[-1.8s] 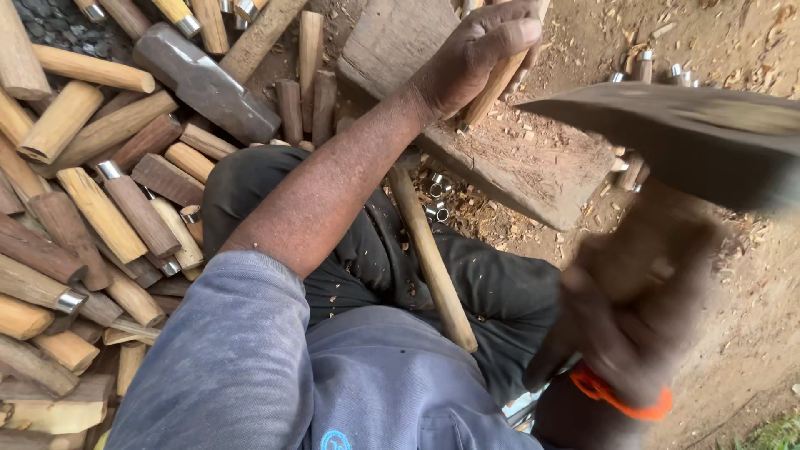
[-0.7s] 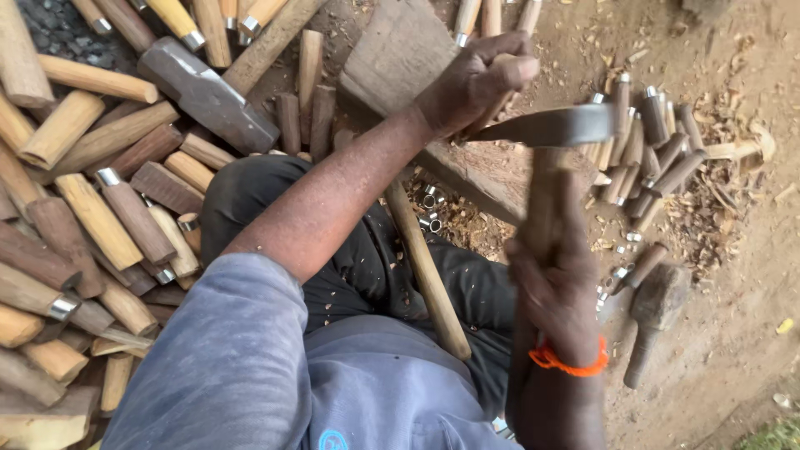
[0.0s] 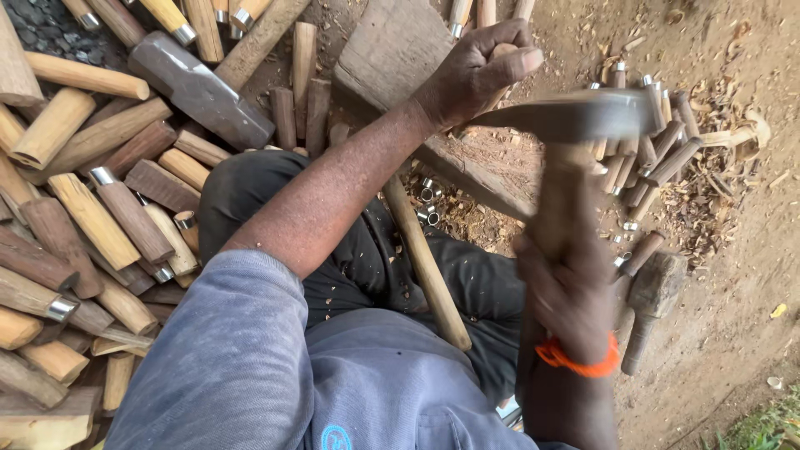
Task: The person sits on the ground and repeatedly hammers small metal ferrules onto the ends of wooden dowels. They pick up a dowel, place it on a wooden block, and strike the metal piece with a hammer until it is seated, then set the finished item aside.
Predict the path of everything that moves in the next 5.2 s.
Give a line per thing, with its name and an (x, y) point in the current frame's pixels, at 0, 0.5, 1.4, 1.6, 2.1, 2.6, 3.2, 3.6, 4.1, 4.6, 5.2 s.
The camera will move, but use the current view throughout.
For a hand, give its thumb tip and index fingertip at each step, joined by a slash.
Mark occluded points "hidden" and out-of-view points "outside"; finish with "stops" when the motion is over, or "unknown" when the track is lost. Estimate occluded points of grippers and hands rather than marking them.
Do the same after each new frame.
steel adze with wooden handle: (565, 169) (566, 170) (524, 167) (582, 180) (548, 179) (525, 167) (566, 178) (560, 176) (521, 167) (596, 174) (586, 172)
short wooden dowel: (490, 94) (486, 93) (481, 91) (481, 94) (482, 84) (482, 83) (474, 88) (473, 90) (478, 95) (491, 95) (492, 97)
left hand: (529, 65)/(514, 73) (511, 56)/(511, 79) (505, 47)/(512, 65) (509, 47)/(508, 68) (508, 37)/(509, 53) (506, 36)/(507, 47) (499, 36)/(501, 54) (497, 43)/(496, 63) (524, 53)/(500, 61) (532, 64)/(520, 65) (530, 74)/(518, 72)
right hand: (522, 239)/(587, 173) (520, 243)/(582, 175) (505, 238)/(563, 169) (523, 243)/(594, 174) (510, 245)/(576, 184) (515, 242)/(573, 184) (516, 241)/(581, 177) (511, 240)/(574, 173) (511, 246)/(563, 180) (537, 251)/(622, 187) (536, 241)/(611, 180)

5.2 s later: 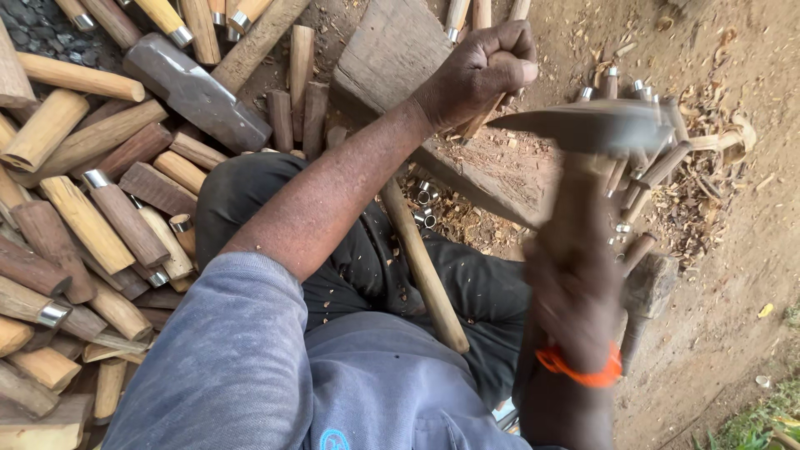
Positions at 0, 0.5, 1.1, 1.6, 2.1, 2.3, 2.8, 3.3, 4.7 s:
steel adze with wooden handle: (585, 175) (537, 165) (533, 187) (577, 177) (544, 169) (640, 196) (582, 183) (572, 172) (553, 174)
left hand: (528, 79)/(516, 77) (533, 74)/(518, 74) (535, 62)/(523, 70) (541, 74)/(526, 78) (546, 77)/(530, 77) (542, 81)/(525, 80) (540, 69)/(525, 74) (534, 73)/(521, 74) (541, 77)/(526, 78)
right hand: (536, 243)/(611, 183) (526, 236)/(589, 171) (506, 247)/(555, 184) (530, 245)/(606, 170) (539, 240)/(607, 173) (559, 257)/(659, 191) (533, 242)/(613, 171) (530, 236)/(610, 158) (512, 248)/(563, 173)

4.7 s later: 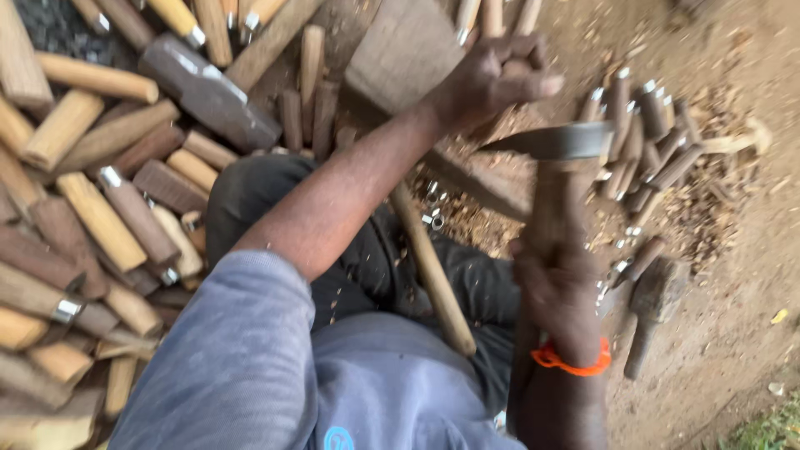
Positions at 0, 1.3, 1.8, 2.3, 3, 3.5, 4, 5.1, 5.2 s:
steel adze with wooden handle: (556, 179) (592, 174) (621, 189) (623, 195) (560, 173) (590, 176) (578, 183) (582, 172) (591, 176)
left hand: (544, 83)/(529, 84) (548, 81)/(527, 86) (551, 82)/(529, 85) (546, 73)/(532, 76) (538, 68)/(518, 74) (547, 79)/(524, 80) (543, 75)/(524, 80) (541, 69)/(516, 68) (543, 67)/(517, 67)
right hand: (516, 252)/(566, 177) (540, 234)/(613, 158) (558, 252)/(648, 191) (559, 253)/(654, 193) (526, 235)/(587, 164) (541, 238)/(621, 174) (532, 237)/(600, 178) (533, 229)/(603, 160) (531, 231)/(587, 162)

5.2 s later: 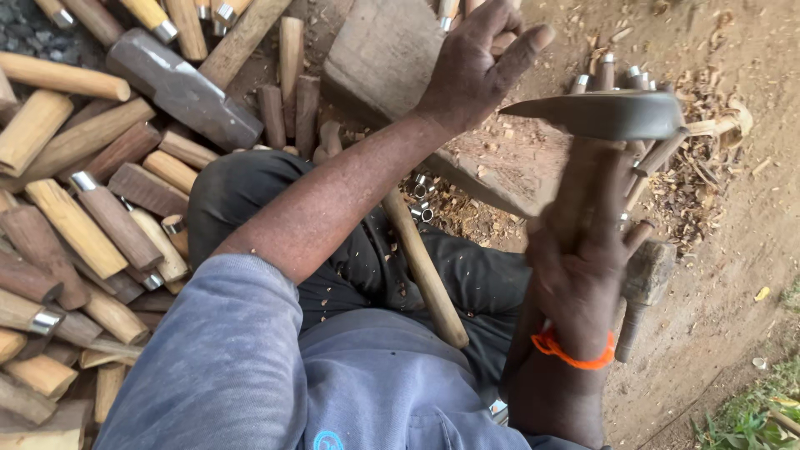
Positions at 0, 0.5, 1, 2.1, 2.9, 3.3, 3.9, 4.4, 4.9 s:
steel adze with wooden handle: (588, 162) (565, 159) (544, 153) (541, 159) (533, 161) (537, 163) (582, 170) (551, 166) (554, 162)
short wooden dowel: (494, 85) (493, 84) (489, 79) (483, 84) (478, 91) (480, 94) (483, 98) (482, 86) (483, 90)
left hand: (538, 46)/(510, 46) (527, 41)/(517, 46) (537, 37)/(519, 44) (514, 30)/(510, 40) (520, 44)/(509, 51) (522, 51)/(509, 54) (522, 54)/(510, 59) (516, 46)/(504, 58) (519, 46)/(508, 61)

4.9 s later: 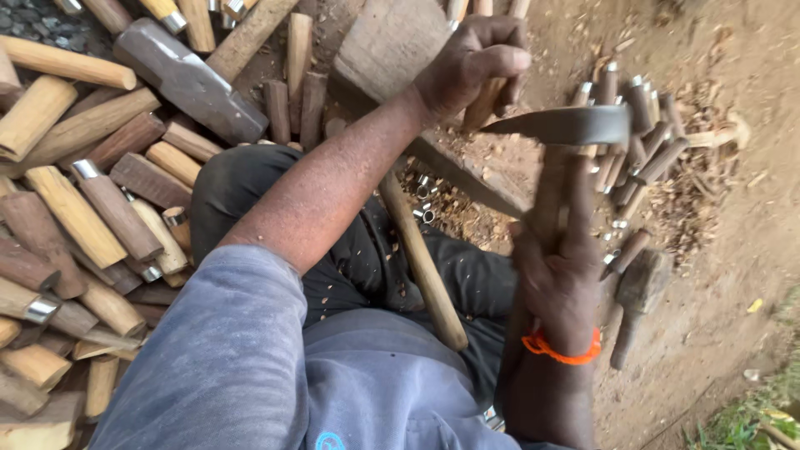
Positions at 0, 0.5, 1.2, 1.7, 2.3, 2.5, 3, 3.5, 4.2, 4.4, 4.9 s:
steel adze with wooden handle: (556, 166) (576, 176) (545, 168) (590, 183) (542, 171) (582, 185) (533, 168) (575, 170) (557, 165) (556, 169) (540, 163)
left hand: (523, 52)/(511, 67) (517, 48)/(507, 56) (527, 32)/(513, 45) (516, 43)/(510, 46) (515, 51)/(507, 58) (510, 52)/(503, 61) (515, 47)/(508, 54) (516, 53)/(510, 60) (515, 40)/(514, 48) (521, 38)/(517, 47) (525, 39)/(506, 53)
right hand: (516, 225)/(585, 155) (528, 231)/(599, 170) (510, 225)/(571, 159) (533, 235)/(610, 173) (512, 232)/(571, 158) (527, 234)/(602, 172) (518, 232)/(574, 158) (526, 226)/(596, 151) (524, 231)/(580, 152) (523, 235)/(581, 162) (512, 223)/(563, 144)

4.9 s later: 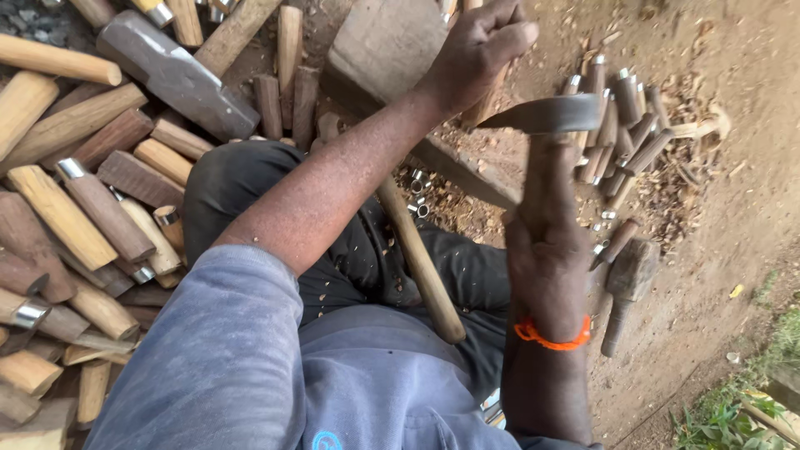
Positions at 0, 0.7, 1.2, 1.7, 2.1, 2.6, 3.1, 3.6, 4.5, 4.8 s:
steel adze with wooden handle: (545, 156) (546, 184) (590, 191) (568, 174) (574, 172) (546, 162) (584, 161) (590, 169) (569, 166) (615, 193)
short wooden dowel: (489, 86) (492, 78) (493, 86) (493, 89) (496, 89) (500, 92) stops
left hand: (528, 31)/(509, 45) (537, 28)/(522, 33) (531, 36)/(520, 48) (546, 53)/(522, 54) (553, 62)/(526, 65) (551, 67)/(529, 65) (548, 74)/(530, 68) (538, 60)/(520, 69) (550, 79)/(530, 77) (545, 59)/(532, 74)
right hand: (515, 218)/(568, 138) (512, 235)/(577, 179) (540, 249)/(628, 185) (520, 238)/(589, 168) (525, 236)/(599, 161) (520, 225)/(584, 149) (532, 222)/(609, 156) (535, 228)/(613, 155) (526, 228)/(592, 150) (544, 240)/(642, 171)

